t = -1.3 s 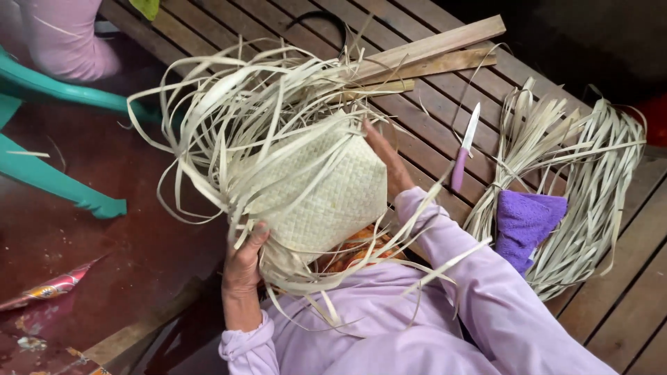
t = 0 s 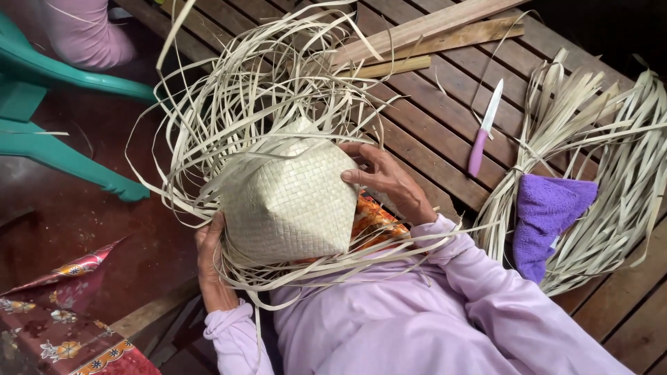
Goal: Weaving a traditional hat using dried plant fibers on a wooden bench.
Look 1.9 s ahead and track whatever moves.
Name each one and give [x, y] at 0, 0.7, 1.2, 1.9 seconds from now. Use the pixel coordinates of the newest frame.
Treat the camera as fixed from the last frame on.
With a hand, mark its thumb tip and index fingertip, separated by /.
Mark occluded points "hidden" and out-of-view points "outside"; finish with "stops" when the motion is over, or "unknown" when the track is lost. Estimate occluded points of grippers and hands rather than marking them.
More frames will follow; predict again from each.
partly woven straw hat with loose fibers: [289, 196] [318, 159] [379, 146] [359, 154]
left hand: [223, 211]/[223, 218] [247, 175]/[251, 177] [337, 169]/[334, 172] [315, 190]/[319, 193]
right hand: [337, 174]/[334, 146] [382, 133]/[375, 138] [421, 131]/[426, 127] [394, 193]/[393, 189]

